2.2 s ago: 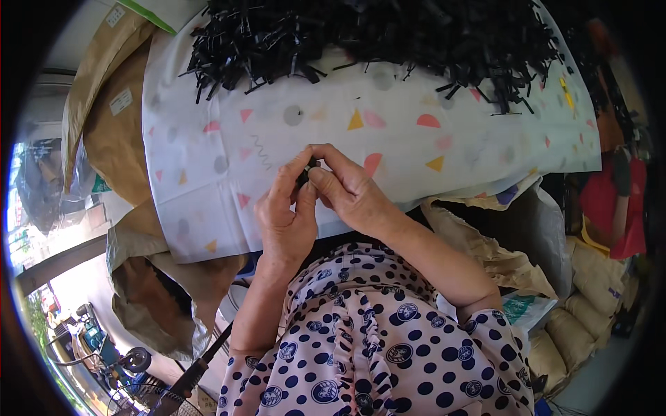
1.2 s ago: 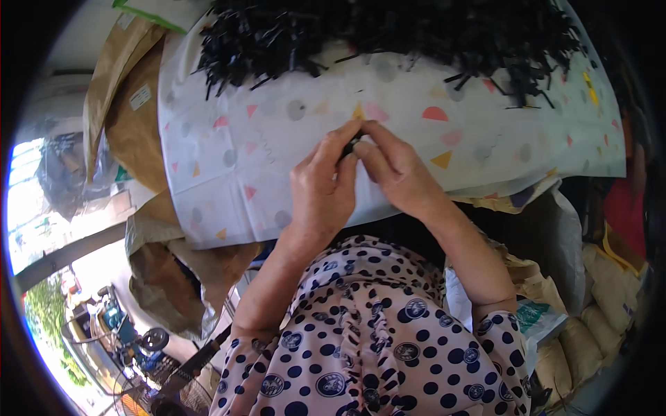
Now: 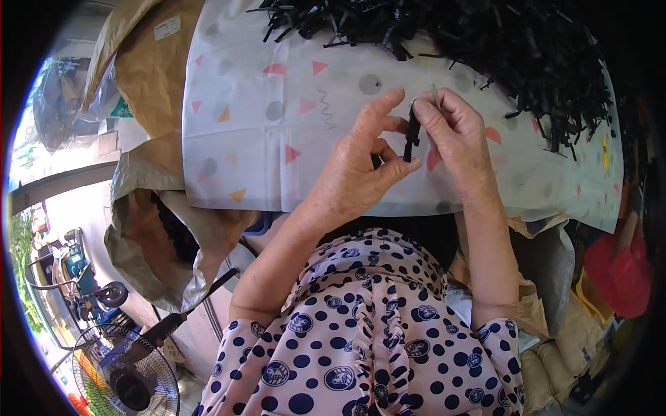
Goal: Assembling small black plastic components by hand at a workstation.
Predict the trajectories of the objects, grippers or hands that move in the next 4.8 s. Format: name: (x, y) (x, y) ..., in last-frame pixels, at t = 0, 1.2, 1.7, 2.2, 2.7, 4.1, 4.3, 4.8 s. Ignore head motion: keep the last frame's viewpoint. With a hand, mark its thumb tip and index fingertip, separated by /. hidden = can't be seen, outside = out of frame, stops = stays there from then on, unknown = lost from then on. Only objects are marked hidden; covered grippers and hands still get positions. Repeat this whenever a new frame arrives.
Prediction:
small metal trimming blade: (434, 94) hidden (429, 130) (434, 130) (423, 142) (418, 148) (421, 144) (406, 146)
black plastic clip part: (376, 161) (384, 164) (360, 182) hidden hidden hidden hidden hidden
black plastic clip part: (413, 125) (405, 137) (375, 121) (409, 147) (412, 139) hidden hidden hidden
left hand: (410, 162)/(397, 97) (399, 146)/(414, 120) (375, 126)/(375, 93) (409, 161)/(417, 126) (412, 157)/(420, 129) (403, 188)/(399, 121) (409, 175)/(404, 125) (393, 158)/(398, 129)
right hand: (422, 99)/(419, 113) (412, 139)/(405, 124) (413, 142)/(407, 135) (418, 147)/(424, 152) (427, 147)/(417, 152) (404, 165)/(411, 171) (413, 151)/(411, 150) (413, 148)/(406, 153)

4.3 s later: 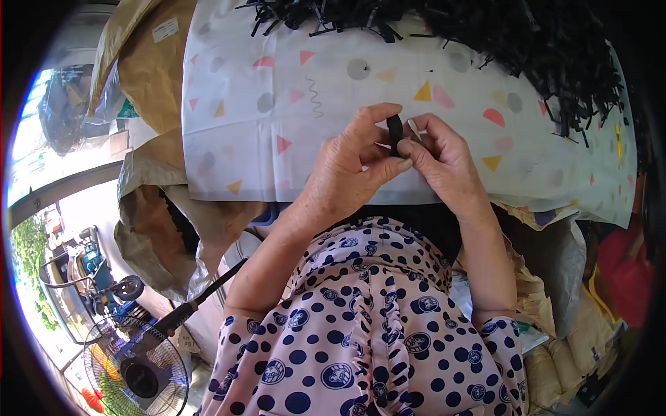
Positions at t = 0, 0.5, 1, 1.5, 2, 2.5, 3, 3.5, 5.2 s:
small metal trimming blade: (413, 128) (396, 131) (412, 122) (429, 114) (432, 122) (410, 125) (509, 116) (561, 118) hidden
black plastic clip part: (395, 132) (385, 127) (378, 131) (383, 125) (411, 137) (403, 121) (405, 124) (400, 157) hidden
black plastic clip part: hidden hidden hidden hidden hidden hidden hidden (554, 112) (380, 109)
left hand: (401, 162)/(394, 109) (386, 145)/(388, 114) (381, 143)/(378, 119) (373, 124)/(389, 97) (418, 153)/(430, 119) (397, 135)/(406, 102) (395, 132)/(411, 102) (401, 117)/(407, 128) (393, 128)/(398, 99)
right hand: (403, 136)/(403, 135) (402, 133)/(397, 138) (389, 133)/(389, 137) (418, 126)/(408, 120) (422, 134)/(412, 130) (415, 127)/(396, 117) (421, 125)/(412, 108) (554, 119)/(562, 132) (421, 123)/(412, 127)

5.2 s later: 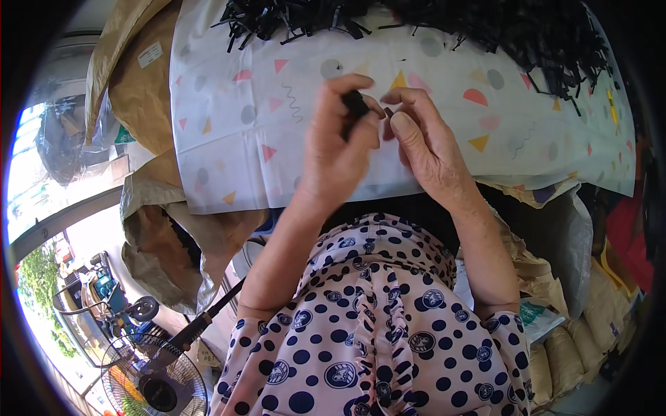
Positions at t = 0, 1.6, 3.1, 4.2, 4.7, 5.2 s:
small metal trimming blade: hidden (386, 112) hidden (339, 151) (340, 172) (341, 196)
black plastic clip part: (355, 105) (383, 111) hidden hidden hidden hidden
black plastic clip part: hidden hidden (358, 124) (330, 149) (296, 141) (338, 195)
left hand: (370, 122)/(371, 92) (373, 121)/(384, 87) (316, 118)/(362, 112) (338, 161)/(333, 140) (313, 149)/(301, 130) (328, 200)/(344, 160)
right hand: (396, 112)/(390, 118) (387, 113)/(370, 102) (386, 119)/(375, 113) (344, 154)/(343, 155) (342, 145)/(338, 141) (345, 182)/(333, 164)

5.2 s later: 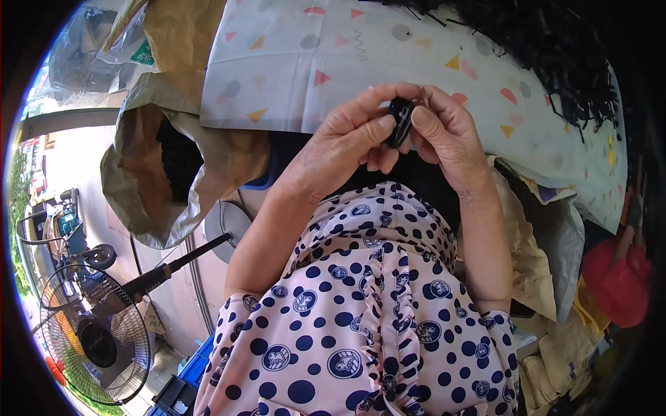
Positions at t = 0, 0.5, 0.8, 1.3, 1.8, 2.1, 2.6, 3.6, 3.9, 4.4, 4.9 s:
small metal trimming blade: (400, 124) (400, 144) (381, 137) (351, 99) hidden hidden hidden (416, 61) (445, 68) (430, 68) (387, 71)
black plastic clip part: (400, 120) (386, 141) (372, 135) (347, 99) hidden hidden hidden hidden hidden hidden hidden
black plastic clip part: hidden hidden hidden hidden hidden (395, 34) (383, 58) (379, 47) (411, 69) (405, 80) (381, 70)
left hand: (396, 116)/(413, 92) (384, 156)/(393, 119) (369, 150)/(377, 113) (336, 107)/(345, 80) (158, 147)/(150, 123) (366, 59)/(356, 32) (395, 69)/(393, 47) (380, 53)/(382, 33) (406, 57)/(414, 43) (408, 93)/(420, 62) (379, 81)/(385, 53)
right hand: (415, 105)/(400, 93) (411, 137)/(393, 121) (385, 141)/(366, 125) (362, 92)/(349, 82) (419, 23)/(423, 17) (413, 58)/(414, 57) (423, 74)/(418, 75) (416, 64)/(408, 62) (436, 65)/(425, 62) (416, 72)/(408, 70) (391, 67)/(379, 60)

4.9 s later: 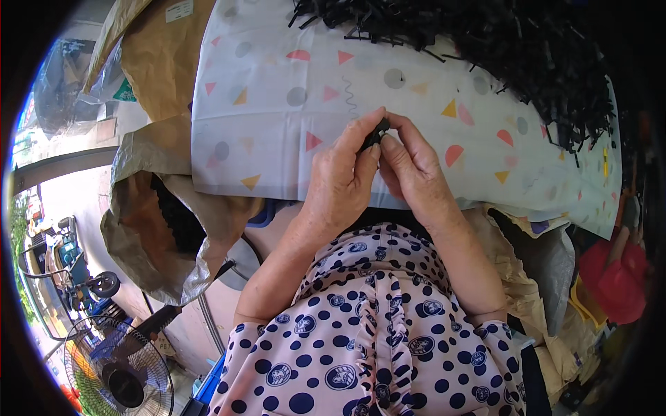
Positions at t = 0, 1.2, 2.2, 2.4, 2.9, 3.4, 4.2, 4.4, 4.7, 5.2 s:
small metal trimming blade: (382, 134) (439, 135) hidden hidden (465, 126) (429, 137) hidden hidden hidden hidden
black plastic clip part: (375, 134) (386, 165) hidden hidden (407, 181) hidden hidden hidden hidden hidden
black plastic clip part: hidden (407, 116) (392, 130) (405, 125) (440, 144) (411, 140) (373, 136) (184, 150) hidden hidden
left hand: (374, 147)/(379, 115) (404, 112)/(411, 95) (389, 138)/(393, 117) (407, 136)/(410, 109) (438, 137)/(450, 113) (414, 154)/(422, 120) (363, 141)/(378, 112) (186, 157)/(178, 132) (149, 210)/(143, 194) (293, 147)/(296, 121)
right hand: (386, 134)/(372, 119) (429, 148)/(429, 145) (398, 137)/(394, 136) (423, 130)/(411, 130) (467, 130)/(447, 124) (433, 135)/(415, 128) (389, 138)/(384, 116) (490, 111)/(504, 94) (512, 100)/(526, 94) (440, 130)/(451, 107)

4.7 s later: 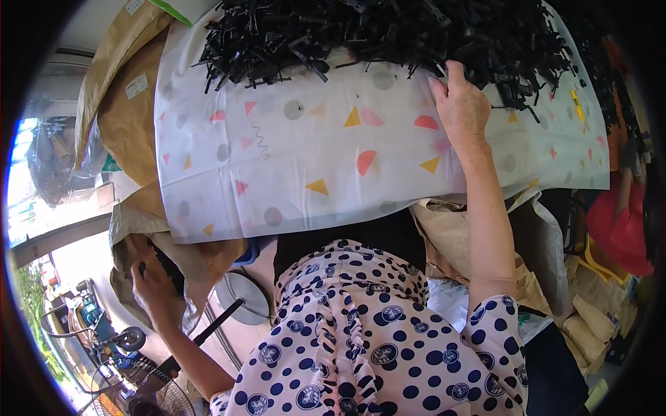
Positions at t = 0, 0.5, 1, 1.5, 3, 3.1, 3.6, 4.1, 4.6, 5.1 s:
small metal trimming blade: hidden hidden hidden (295, 177) (309, 165) (313, 162) (322, 154) hidden hidden hidden
black plastic clip part: hidden (330, 135) (287, 202) (290, 175) (300, 162) (304, 160) (320, 153) (299, 186) (284, 185) (269, 189)
black plastic clip part: hidden hidden hidden hidden hidden hidden hidden hidden (323, 106) (282, 146)
left hand: (143, 266)/(136, 254) (217, 201)/(223, 177) (272, 201)/(294, 175) (297, 186)/(292, 162) (301, 177)/(301, 145) (304, 174)/(306, 143) (314, 166)/(320, 135) (292, 165)/(301, 160) (281, 148)/(294, 133) (262, 153)/(281, 129)
right hand: (433, 80)/(446, 67) (344, 144)/(340, 120) (304, 186)/(277, 179) (298, 178)/(300, 180) (314, 159)/(302, 155) (315, 159)/(304, 152) (323, 155)/(311, 142) (384, 62)/(377, 70) (325, 153)/(326, 163) (316, 179)/(318, 177)

